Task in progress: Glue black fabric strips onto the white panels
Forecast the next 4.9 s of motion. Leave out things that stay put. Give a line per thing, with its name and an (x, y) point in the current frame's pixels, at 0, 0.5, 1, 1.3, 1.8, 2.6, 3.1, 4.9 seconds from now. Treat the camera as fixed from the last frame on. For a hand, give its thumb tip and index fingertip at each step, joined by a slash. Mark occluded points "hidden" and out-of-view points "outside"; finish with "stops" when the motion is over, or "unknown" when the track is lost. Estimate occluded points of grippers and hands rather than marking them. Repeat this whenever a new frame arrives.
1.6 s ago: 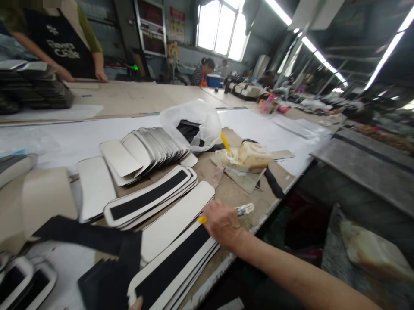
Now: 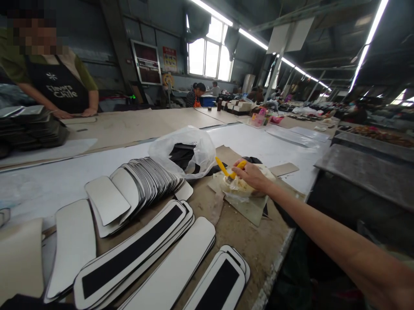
yellow-handled glue brush: (237, 170) (233, 177) (251, 190) (171, 280) (179, 265) (207, 230) (195, 251) hidden
right hand: (233, 167)/(234, 169) (227, 179)/(228, 180) (247, 183)/(247, 187) (175, 263)/(174, 266) (173, 257)/(179, 257) (203, 231)/(204, 229) (191, 261)/(186, 257) unknown

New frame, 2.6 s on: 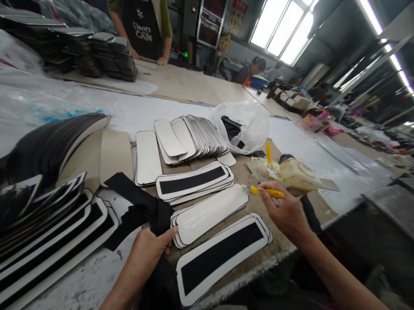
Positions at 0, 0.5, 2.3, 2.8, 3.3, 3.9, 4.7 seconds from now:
yellow-handled glue brush: (264, 191) (252, 200) hidden (166, 207) (236, 214) (215, 212) (187, 216)
bunch of black fabric strips: (157, 226) (157, 226) hidden hidden (135, 268) (159, 251) (157, 244)
black fabric strip: hidden hidden hidden hidden (187, 214) (219, 226) (209, 224)
right hand: (261, 190)/(259, 190) (246, 205)/(242, 201) unknown

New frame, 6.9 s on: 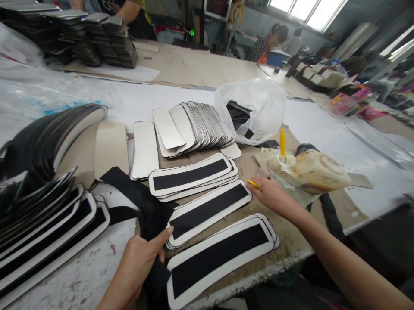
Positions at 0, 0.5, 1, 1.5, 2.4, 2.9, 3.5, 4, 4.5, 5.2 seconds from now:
yellow-handled glue brush: (262, 187) (280, 202) (284, 223) (298, 261) (295, 237) (300, 255) (295, 251) (299, 261) (295, 271) (283, 248)
bunch of black fabric strips: (153, 228) (138, 251) (111, 301) outside (136, 277) (144, 273) (152, 270) (150, 270) (150, 268) (148, 261)
white panel: (209, 212) (219, 212) (204, 231) (204, 261) (228, 269) (223, 259) (225, 265) (227, 263) (225, 260) (214, 263)
black fabric strip: (209, 212) (219, 212) (204, 230) (205, 259) (227, 266) (222, 258) (224, 262) (226, 260) (226, 257) (214, 260)
left hand: (174, 223)/(161, 259) (155, 228)/(148, 260) (136, 248)/(136, 251) (131, 274)/(135, 246) (159, 284)/(162, 292) unknown
right hand: (248, 184)/(251, 191) (256, 185)/(267, 191) (257, 201)/(265, 204) (273, 231)/(279, 237) (275, 230)/(284, 244) (271, 236)/(283, 243) (271, 237)/(279, 243) (274, 232)/(281, 245) (273, 231)/(281, 247) (255, 230)/(264, 227)

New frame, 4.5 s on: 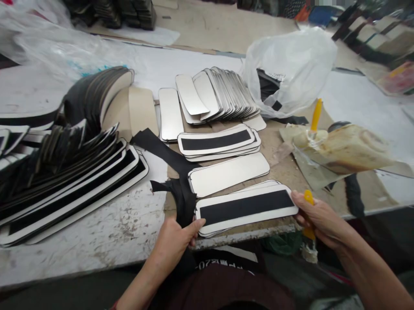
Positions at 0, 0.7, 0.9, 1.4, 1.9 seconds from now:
yellow-handled glue brush: (309, 226) (301, 208) (317, 208) (354, 172) (229, 171)
bunch of black fabric strips: (183, 205) (181, 200) (183, 199) (172, 207) (178, 191)
white panel: (246, 208) (236, 209) (242, 208) stops
black fabric strip: (246, 208) (234, 209) (240, 209) stops
left hand: (207, 217)/(197, 226) (208, 216)/(196, 229) (208, 215)/(195, 233) (192, 203)/(183, 228) (192, 181)/(190, 200)
right hand: (292, 193)/(297, 209) (274, 192)/(282, 191) (290, 191)/(293, 192) (349, 157)/(325, 165) (244, 154)/(234, 164)

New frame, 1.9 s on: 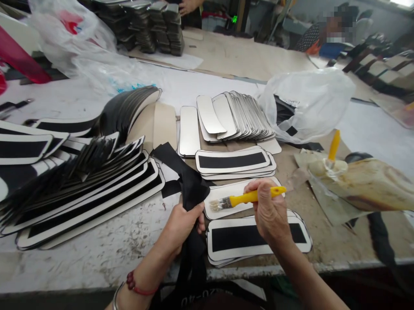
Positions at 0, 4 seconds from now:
yellow-handled glue brush: (249, 198) outside
right hand: (267, 183)/(253, 191) (369, 185)/(353, 187)

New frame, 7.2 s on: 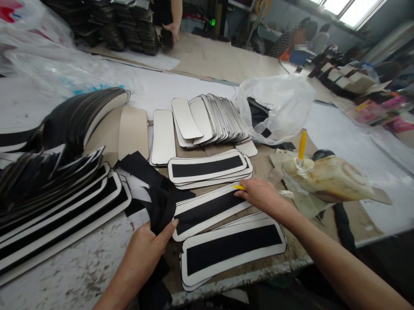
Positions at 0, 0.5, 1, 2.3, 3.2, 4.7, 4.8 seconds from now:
yellow-handled glue brush: (256, 190) (265, 192) (286, 201) (309, 287) (321, 302) (317, 289) (310, 287)
bunch of black fabric strips: (158, 215) (162, 213) (146, 235) (126, 269) (141, 299) hidden (142, 288)
white panel: (211, 209) (211, 209) (219, 206) (220, 248) (239, 268) (231, 258) (235, 260)
black fabric strip: (211, 209) (214, 210) (219, 207) (220, 251) (240, 272) (233, 260) (237, 263)
left hand: (180, 219)/(172, 235) (179, 219)/(166, 242) (165, 220)/(160, 243) (148, 246)/(148, 239) (169, 277)/(169, 269) unknown
right hand: (237, 193)/(243, 191) (257, 190)/(259, 194) (258, 186)/(272, 193) (285, 248)/(286, 255) (295, 265)/(289, 264) (302, 250)/(292, 254) (298, 252)/(291, 256)

